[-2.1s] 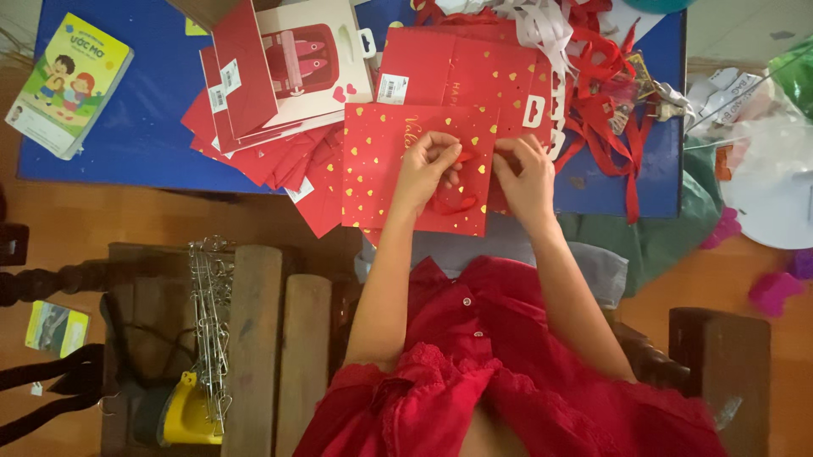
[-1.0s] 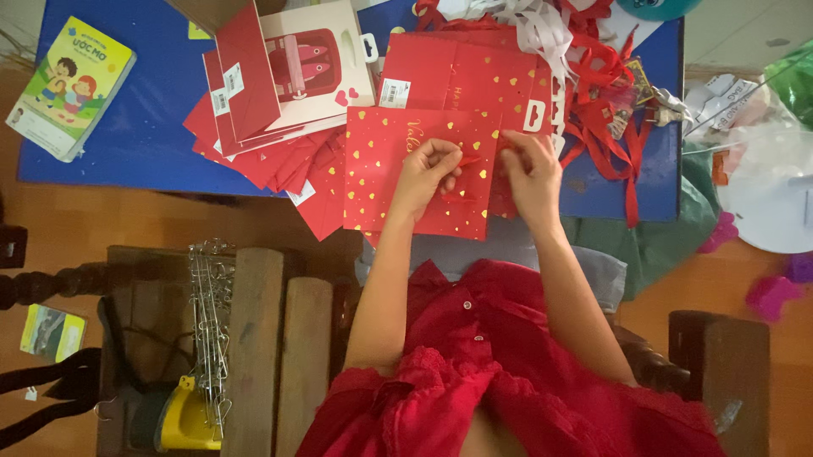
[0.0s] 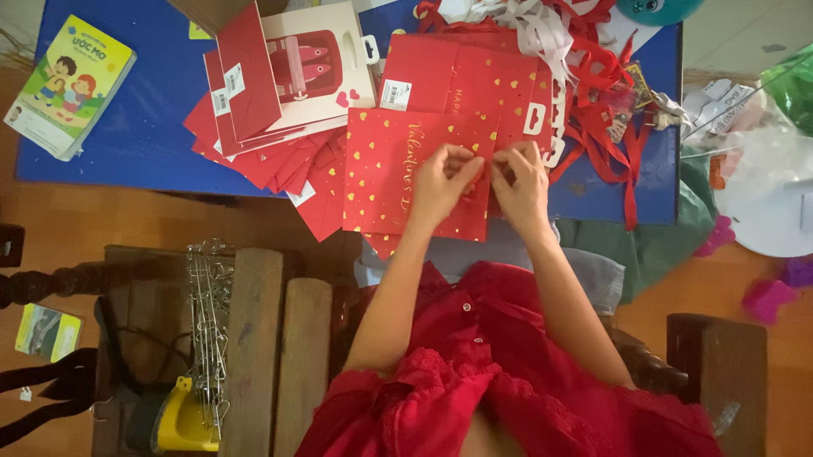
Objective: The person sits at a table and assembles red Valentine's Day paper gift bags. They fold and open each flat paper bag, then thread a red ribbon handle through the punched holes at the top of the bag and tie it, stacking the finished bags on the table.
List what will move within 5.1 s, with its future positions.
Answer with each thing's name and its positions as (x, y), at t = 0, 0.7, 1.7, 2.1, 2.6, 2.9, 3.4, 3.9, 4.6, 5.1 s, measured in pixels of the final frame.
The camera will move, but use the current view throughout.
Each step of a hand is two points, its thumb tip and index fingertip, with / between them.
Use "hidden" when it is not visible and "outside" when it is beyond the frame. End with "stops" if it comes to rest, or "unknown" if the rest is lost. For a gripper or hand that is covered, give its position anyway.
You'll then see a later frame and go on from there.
red Valentine's paper gift bag: (417, 174) (420, 175) (438, 169) (369, 82) (319, 100) stops
red Valentine's paper gift bag: (465, 86) (465, 86) (465, 86) (465, 86) (465, 86) (465, 86) (466, 106) (466, 109) (442, 154) (445, 157)
red ribbon handle: (471, 185) (471, 169) hidden hidden (379, 89) stops
left hand: (481, 164)/(471, 156) (470, 179)/(455, 136) (474, 182)/(443, 122) (422, 170)/(409, 146) (445, 161)/(444, 143) (468, 167)/(460, 132) (463, 178)/(454, 145) (458, 184)/(452, 145) (495, 176)/(481, 143) (491, 193)/(480, 160)
right hand: (496, 169)/(498, 159) (493, 173)/(489, 157) (485, 224)/(512, 158) (456, 124)/(480, 68) (479, 138)/(486, 103) (480, 170)/(499, 118) (472, 158)/(471, 120) (479, 162)/(468, 133) (492, 222)/(489, 218) (549, 198)/(550, 177)

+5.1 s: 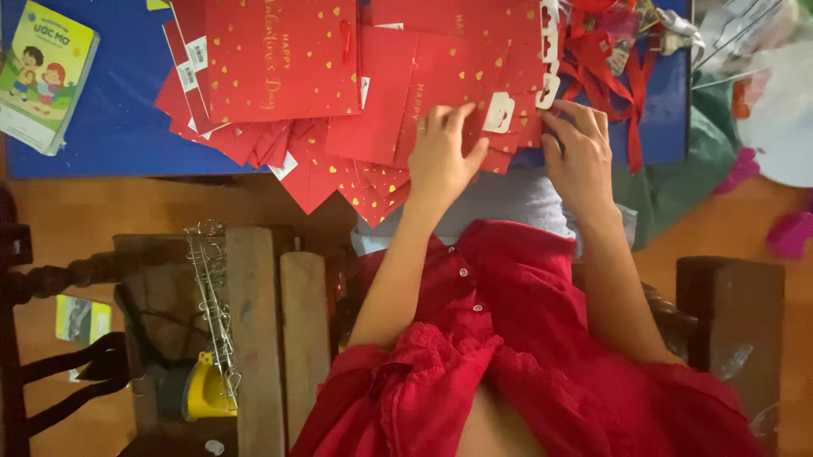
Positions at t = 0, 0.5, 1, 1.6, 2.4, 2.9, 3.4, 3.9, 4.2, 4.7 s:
red Valentine's paper gift bag: (423, 102) (426, 106) (430, 106) (430, 109) (403, 130) (407, 130) (406, 129) (408, 95) (414, 88) (418, 86)
red ribbon handle: hidden (563, 115) (589, 139) (534, 148) (500, 156) (506, 154) (510, 151) (497, 154) (496, 158) (464, 138)
left hand: (483, 140)/(469, 103) (466, 148)/(465, 131) (459, 147)/(459, 137) (457, 147)/(456, 144) (460, 147)/(463, 140) (462, 147)/(465, 141) (463, 147)/(466, 140) (468, 151)/(467, 139) (470, 153)/(471, 145) (458, 138)/(457, 125)
right hand: (548, 139)/(547, 116) (532, 170)/(543, 151) (595, 157)/(600, 150) (537, 146)/(538, 140) (492, 156)/(489, 145) (493, 153)/(492, 146) (493, 146)/(496, 141) stops

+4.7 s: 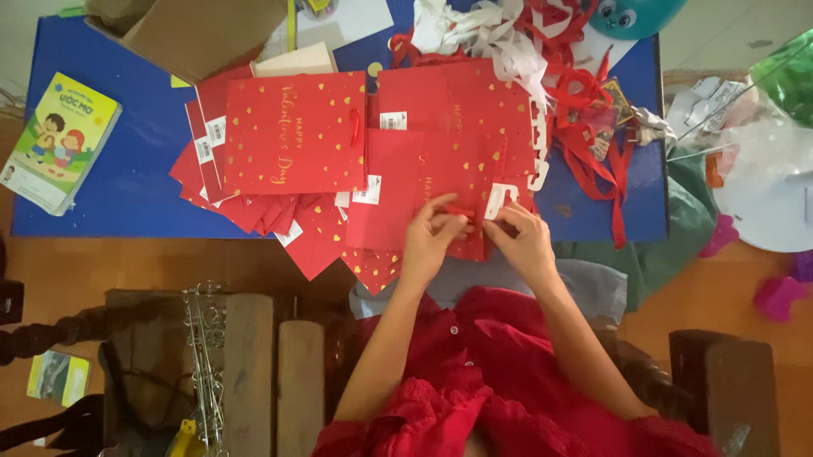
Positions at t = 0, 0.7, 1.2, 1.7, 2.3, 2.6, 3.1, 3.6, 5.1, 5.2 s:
red ribbon handle: (462, 215) (460, 213) (463, 218) (448, 222) (461, 220) (439, 209) (466, 242) (444, 220) (480, 239) (480, 238)
left hand: (456, 215)/(456, 202) (468, 218)/(470, 210) (460, 214)/(468, 213) (446, 219)/(454, 219) (467, 221)/(466, 213) (438, 207)/(436, 188) (474, 222)/(472, 215) (443, 205)/(444, 201) (449, 200)/(460, 168) (452, 200)/(462, 170)

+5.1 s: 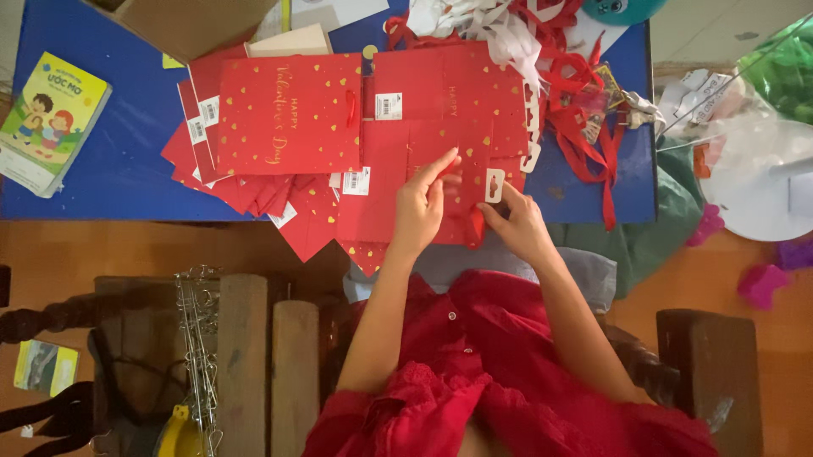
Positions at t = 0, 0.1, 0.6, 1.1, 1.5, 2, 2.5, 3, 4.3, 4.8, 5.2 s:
red ribbon handle: (473, 221) (473, 220) (473, 222) (472, 224) (472, 223) (469, 226) (451, 232) (447, 238) (480, 147) stops
left hand: (443, 182)/(453, 150) (445, 183)/(455, 152) (464, 169)/(465, 162) (461, 170)/(463, 165) (460, 172)/(463, 169) (470, 161)/(470, 158) (485, 172)/(466, 159) (479, 171)/(465, 156) (483, 176)/(466, 162) stops
right hand: (481, 206)/(490, 202) (481, 207)/(490, 202) (480, 208)/(492, 207) (479, 209)/(490, 207) (478, 209)/(491, 207) (478, 211)/(489, 197) (489, 190)/(485, 167) (484, 175)/(483, 141) (487, 175)/(484, 159) (495, 167)/(494, 149) (486, 171)/(484, 161)

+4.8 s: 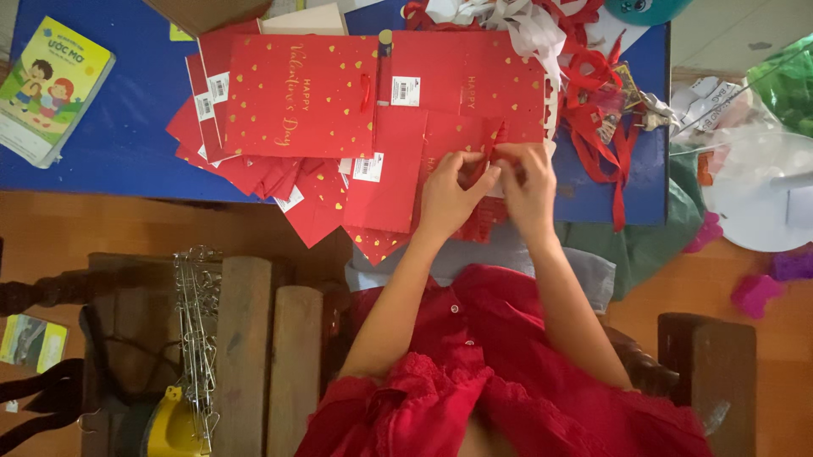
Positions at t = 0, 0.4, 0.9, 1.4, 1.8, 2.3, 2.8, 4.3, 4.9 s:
red Valentine's paper gift bag: (423, 171) (423, 173) (423, 171) (423, 172) (423, 172) (423, 173) (429, 176) (465, 220) (462, 190)
red ribbon handle: (493, 146) (496, 140) (504, 138) (517, 150) (527, 147) (513, 161) (490, 174) (481, 224) hidden
left hand: (497, 172)/(479, 157) (495, 171)/(478, 157) (495, 172)/(478, 157) (496, 178)/(479, 158) (498, 176)/(481, 160) (492, 171)/(480, 160) (483, 182)/(484, 164) (458, 214)/(467, 189) (397, 264)/(398, 248)
right hand: (507, 163)/(508, 145) (498, 167)/(497, 156) (498, 171)/(497, 150) (529, 150)/(527, 152) (564, 144)/(561, 143) (532, 170)/(530, 167) (479, 202)/(479, 186) (548, 222)/(533, 206) (555, 212)/(554, 205)

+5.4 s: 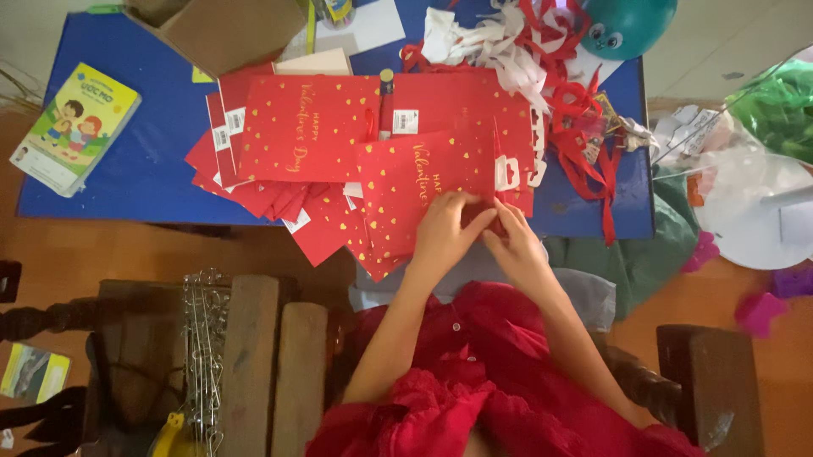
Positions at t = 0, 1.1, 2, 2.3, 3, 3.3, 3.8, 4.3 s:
red ribbon handle: (607, 203) (596, 198) (550, 180) (546, 187) (545, 190) stops
left hand: (494, 209)/(476, 197) (480, 205)/(466, 203) (489, 220)/(465, 209) (484, 210)/(468, 205) (481, 213)/(464, 208) (482, 213)/(467, 208) stops
right hand: (487, 231)/(495, 196) (582, 226)/(601, 216) (499, 203)/(495, 181) (493, 207)/(488, 190) (479, 213)/(485, 202) (480, 209)/(486, 205) (488, 204)/(495, 200) (483, 213)/(486, 201)

